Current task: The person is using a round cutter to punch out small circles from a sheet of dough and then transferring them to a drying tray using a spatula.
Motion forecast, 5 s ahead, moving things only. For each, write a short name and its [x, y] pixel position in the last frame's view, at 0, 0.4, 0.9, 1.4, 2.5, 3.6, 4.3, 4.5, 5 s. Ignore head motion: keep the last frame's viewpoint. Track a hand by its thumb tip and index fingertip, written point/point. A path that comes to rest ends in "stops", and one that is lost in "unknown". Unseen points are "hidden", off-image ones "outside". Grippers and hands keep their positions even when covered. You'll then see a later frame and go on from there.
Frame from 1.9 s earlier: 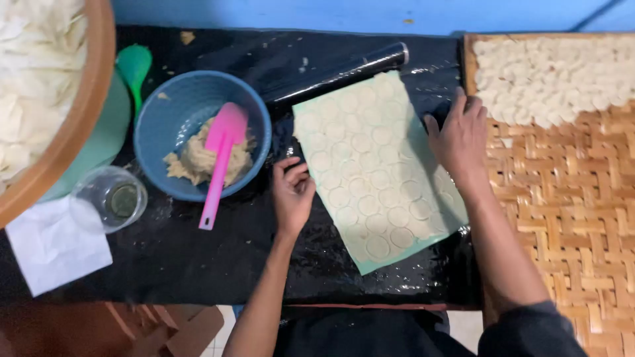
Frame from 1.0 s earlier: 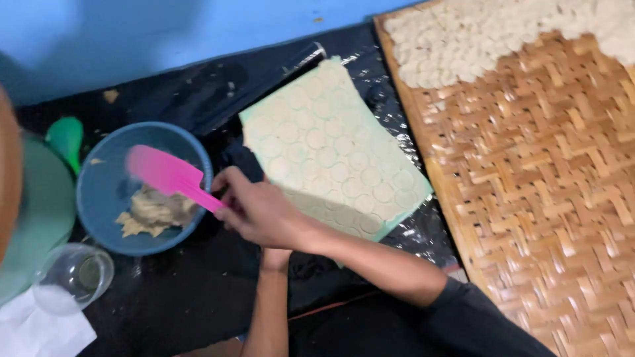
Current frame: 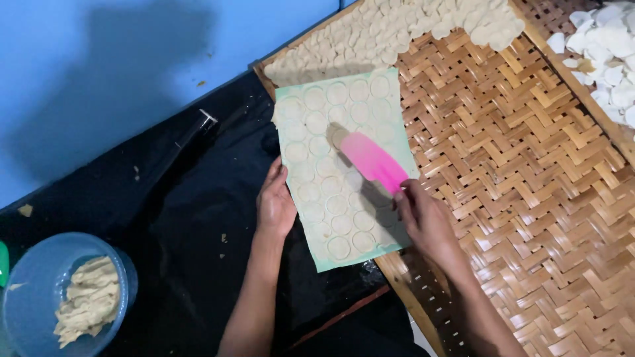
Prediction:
pink spatula: [385, 172] [354, 168] [351, 167] [349, 164] [341, 162] [482, 54] [348, 154] [347, 150] [343, 150]
green mat with dough sheet: [345, 169] [352, 161] [354, 158] [353, 160] stops
round dough disc: [297, 152] [299, 147] [300, 144] [299, 143] [300, 144] [472, 28] hidden hidden hidden
round dough disc: [319, 146] [320, 140] hidden hidden hidden [323, 122] hidden hidden hidden
left hand: [283, 168]/[288, 152] [284, 166]/[295, 146] stops
right hand: [398, 195]/[401, 190] [362, 183]/[366, 180] [354, 183]/[362, 183] [352, 179]/[361, 182] [343, 174]/[347, 179] [479, 76]/[491, 69] [354, 175]/[355, 173] [351, 168]/[354, 167] [350, 169]/[353, 170]

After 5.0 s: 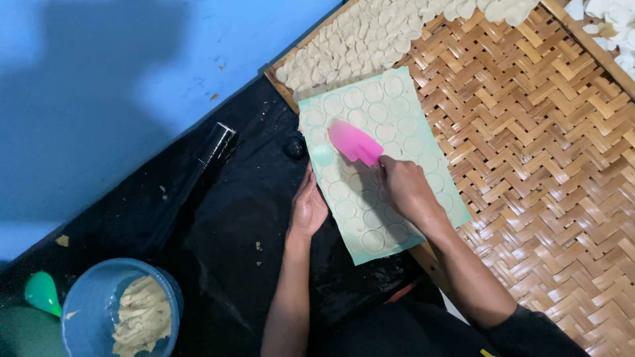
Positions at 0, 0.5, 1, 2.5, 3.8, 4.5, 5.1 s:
pink spatula: [366, 150] [362, 141] [362, 147] [483, 53] [387, 156] [381, 156] [388, 152]
round dough disc: hidden hidden hidden [345, 146] [341, 145] [340, 144] [352, 136]
right hand: [380, 169]/[381, 170] [378, 157]/[377, 158] [376, 162]/[376, 163] [484, 85]/[486, 76] [399, 176]/[402, 177] [394, 173]/[395, 169] [402, 171]/[399, 177]

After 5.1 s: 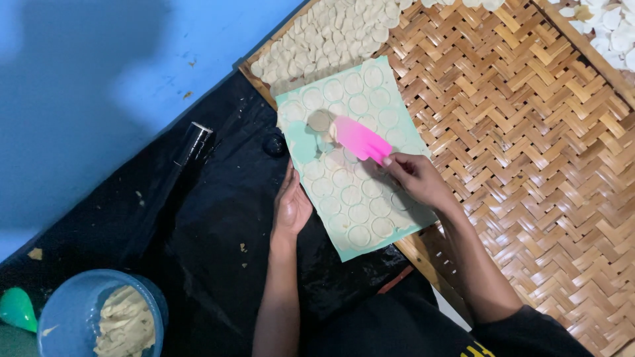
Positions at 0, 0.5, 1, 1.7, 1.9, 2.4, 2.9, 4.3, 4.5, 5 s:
pink spatula: [371, 146] [401, 108] [478, 29] [430, 74] [378, 128] [366, 128] [362, 131] [411, 96] [432, 74] [446, 26]
round dough disc: [334, 131] [365, 86] outside hidden hidden hidden hidden hidden hidden hidden
round dough disc: [319, 120] [320, 122] [318, 122] [320, 121] [319, 119] [317, 121] [318, 121] [373, 74] [401, 50] [414, 7]
right hand: [386, 164]/[383, 171] [413, 129]/[403, 138] [478, 49]/[476, 57] [441, 99]/[444, 95] [395, 149]/[396, 141] [384, 149]/[383, 146] [376, 145]/[378, 143] [425, 119]/[415, 127] [439, 94]/[437, 100] [450, 40]/[453, 46]

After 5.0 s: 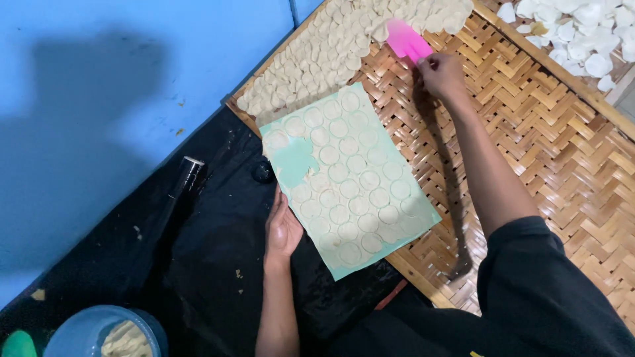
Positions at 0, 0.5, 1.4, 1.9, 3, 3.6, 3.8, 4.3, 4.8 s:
pink spatula: [415, 48] [394, 62] [325, 144] [316, 140] [344, 160] [338, 154] [321, 148] [336, 138] [352, 158]
round dough disc: [278, 139] [276, 136] [274, 135] [275, 137] [303, 151] [301, 151] [286, 144] [297, 149] [307, 154]
right hand: [420, 60]/[424, 65] [405, 84]/[408, 79] [341, 163]/[344, 156] [330, 154]/[335, 153] [359, 173]/[363, 178] [352, 169]/[356, 169] [338, 163]/[340, 161] [348, 160]/[354, 148] [370, 177]/[372, 167]

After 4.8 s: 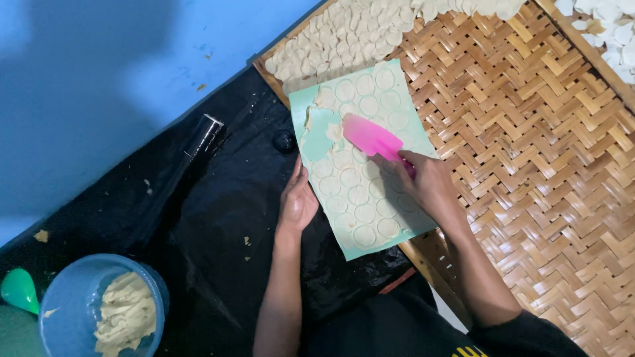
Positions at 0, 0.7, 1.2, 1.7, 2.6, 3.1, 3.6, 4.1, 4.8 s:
pink spatula: [381, 143] [371, 143] [463, 58] [465, 32] [401, 152] [401, 158] [392, 155] [450, 92] [474, 33]
round dough disc: [335, 132] [334, 130] [437, 29] [435, 13] hidden hidden hidden hidden hidden
round dough disc: hidden hidden [358, 132] [355, 132] [356, 142] [354, 142] [355, 142] [421, 66] [451, 12]
round dough disc: [345, 91] [345, 91] [348, 90] [345, 91] [342, 101] stops
right hand: [397, 164]/[400, 154] [382, 162]/[385, 155] [460, 82]/[470, 81] [469, 55]/[480, 46] [411, 175]/[417, 167] [410, 178]/[419, 172] [403, 175]/[409, 167] [451, 117]/[460, 116] [478, 62]/[490, 45]

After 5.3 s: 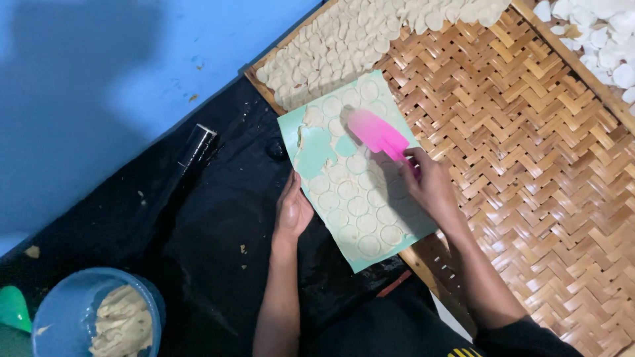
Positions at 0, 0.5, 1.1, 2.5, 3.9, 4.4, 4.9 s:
pink spatula: [388, 140] [385, 141] [381, 137] [421, 95] [379, 122] [375, 118] [373, 120]
round dough disc: [337, 126] [338, 125] [337, 125] [388, 71] hidden hidden hidden
right hand: [404, 162]/[408, 153] [395, 163]/[400, 156] [390, 156]/[397, 150] [425, 120]/[426, 122] [389, 144]/[396, 138] [386, 137]/[393, 132] [382, 141]/[388, 137]

